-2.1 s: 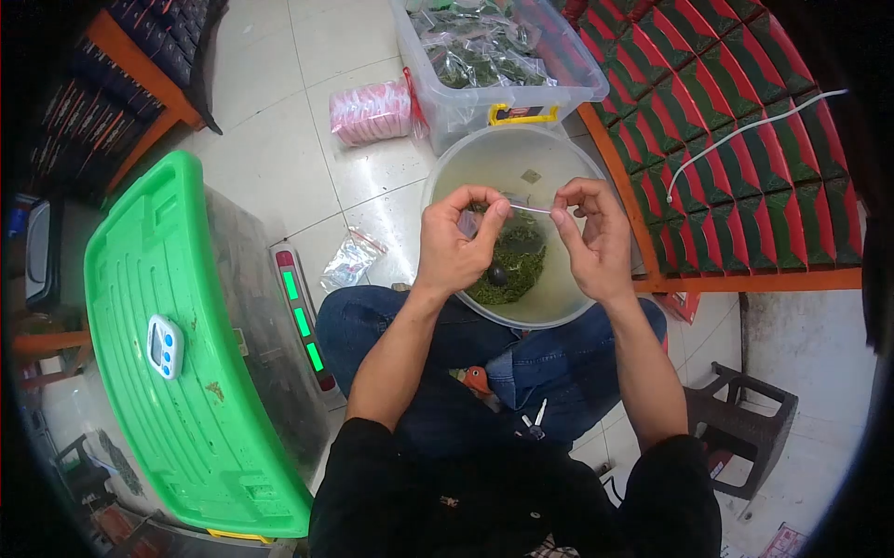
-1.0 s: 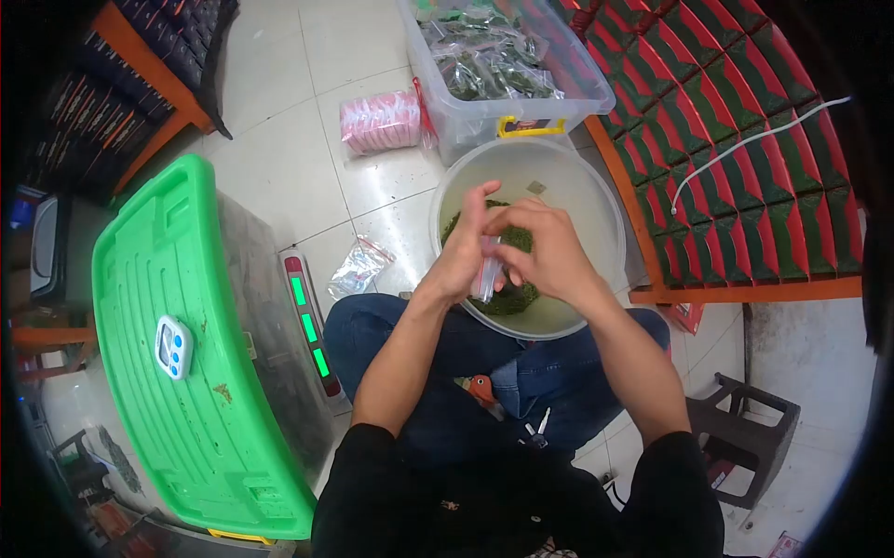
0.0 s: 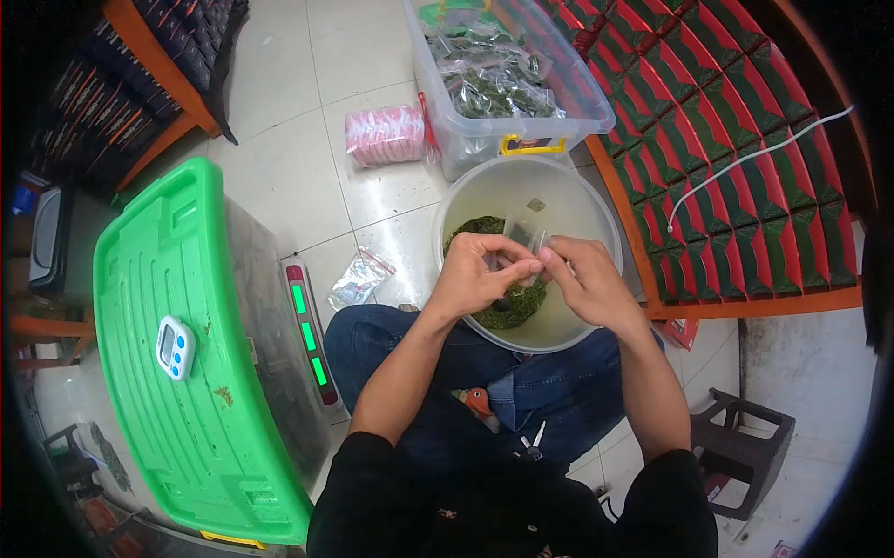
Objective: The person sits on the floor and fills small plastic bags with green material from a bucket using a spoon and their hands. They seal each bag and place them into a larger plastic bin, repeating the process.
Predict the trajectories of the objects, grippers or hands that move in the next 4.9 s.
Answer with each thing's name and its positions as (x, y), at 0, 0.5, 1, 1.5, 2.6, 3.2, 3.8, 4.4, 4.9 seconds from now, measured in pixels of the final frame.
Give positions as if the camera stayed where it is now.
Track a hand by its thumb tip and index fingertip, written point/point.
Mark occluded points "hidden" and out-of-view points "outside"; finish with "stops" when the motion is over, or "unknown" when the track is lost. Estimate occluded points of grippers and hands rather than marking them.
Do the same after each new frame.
small clear zip bag: (524, 246) (532, 253) (526, 253) (531, 232) (494, 216) (501, 214) (512, 234) (511, 231) (533, 258)
small clear zip bag: (493, 261) hidden hidden hidden (458, 237) (461, 236) hidden hidden (475, 253)
black long-handled spoon: (507, 298) (507, 298) (507, 298) hidden hidden (515, 253) (614, 230) (596, 209) hidden
left hand: (534, 262)/(535, 257) (530, 269)/(521, 286) (521, 264)/(515, 275) (523, 253)/(506, 241) (501, 239)/(486, 189) (506, 236)/(491, 191) (519, 244)/(502, 204) (523, 243)/(499, 207) (511, 239)/(512, 239)
right hand: (540, 259)/(548, 267) (541, 263)/(548, 268) (537, 267)/(547, 269) (541, 232)/(555, 243) (494, 264)/(493, 255) (502, 269)/(501, 280) (602, 228)/(592, 233) (577, 223)/(584, 213) (556, 251)/(561, 231)

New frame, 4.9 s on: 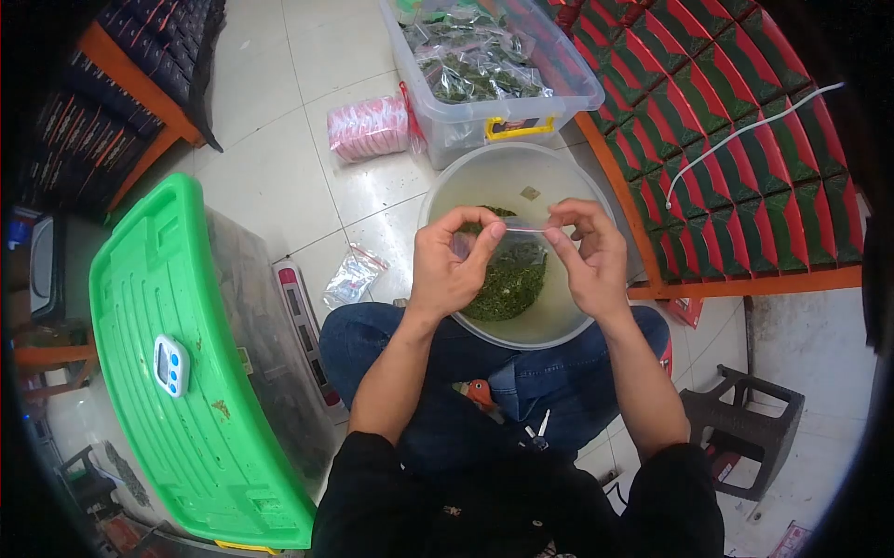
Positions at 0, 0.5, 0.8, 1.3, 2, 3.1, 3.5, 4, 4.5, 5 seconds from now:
small clear zip bag: (520, 248) (524, 254) (499, 76) hidden hidden hidden hidden hidden hidden hidden
small clear zip bag: (461, 246) (477, 252) (478, 271) (529, 237) (514, 237) (447, 198) (473, 197) (482, 197) (491, 199) (493, 205)
black long-handled spoon: hidden hidden hidden hidden hidden (471, 239) (480, 243) (488, 246) (513, 228) (494, 257)
left hand: (497, 228)/(498, 228) (514, 236)/(515, 226) (442, 196)/(489, 190) (519, 246)/(521, 233) (526, 258)/(523, 264) (470, 220)/(447, 182) (479, 219)/(453, 172) (486, 219)/(466, 175) (500, 218)/(477, 181) (497, 221)/(478, 183)
right hand: (546, 238)/(549, 217) (535, 228)/(542, 194) (521, 202)/(521, 169) (539, 218)/(538, 211) (532, 250)/(535, 264) (495, 201)/(495, 207) (486, 234)/(484, 232) (482, 263)/(486, 275) (525, 244)/(524, 241) (486, 272)/(488, 281)

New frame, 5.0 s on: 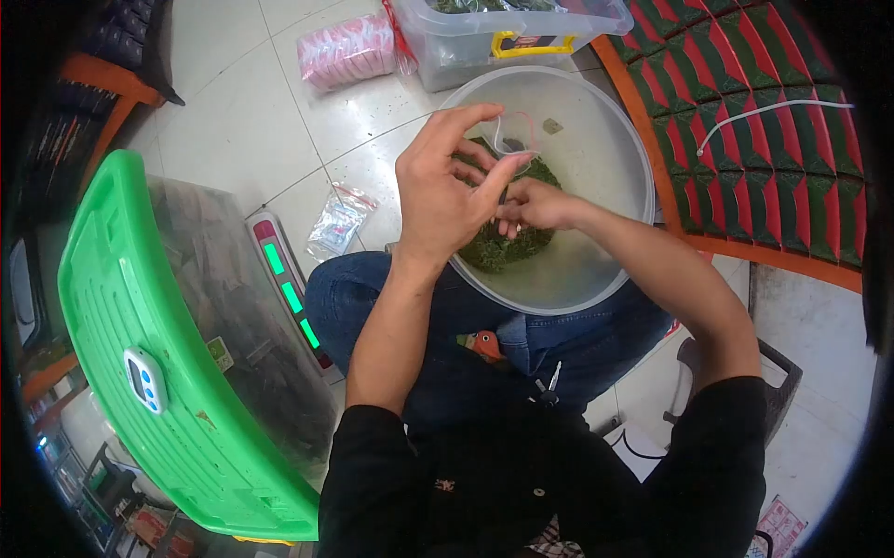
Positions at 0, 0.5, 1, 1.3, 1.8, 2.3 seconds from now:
small clear zip bag: (514, 138) (524, 161) (556, 173) (538, 165) (571, 203) (520, 202)
black long-handled spoon: (504, 195) (655, 164) (691, 156) (598, 171) stops
left hand: (519, 159)/(494, 110) (534, 176)/(513, 125) (552, 186)/(533, 143) (549, 182)/(516, 141) (549, 186)/(545, 170) (535, 204)/(516, 175)
right hand: (494, 211)/(495, 221) (639, 157)/(622, 162) (649, 160)/(649, 150) (628, 178)/(638, 167) (603, 193)/(613, 159) (598, 166)/(602, 141)

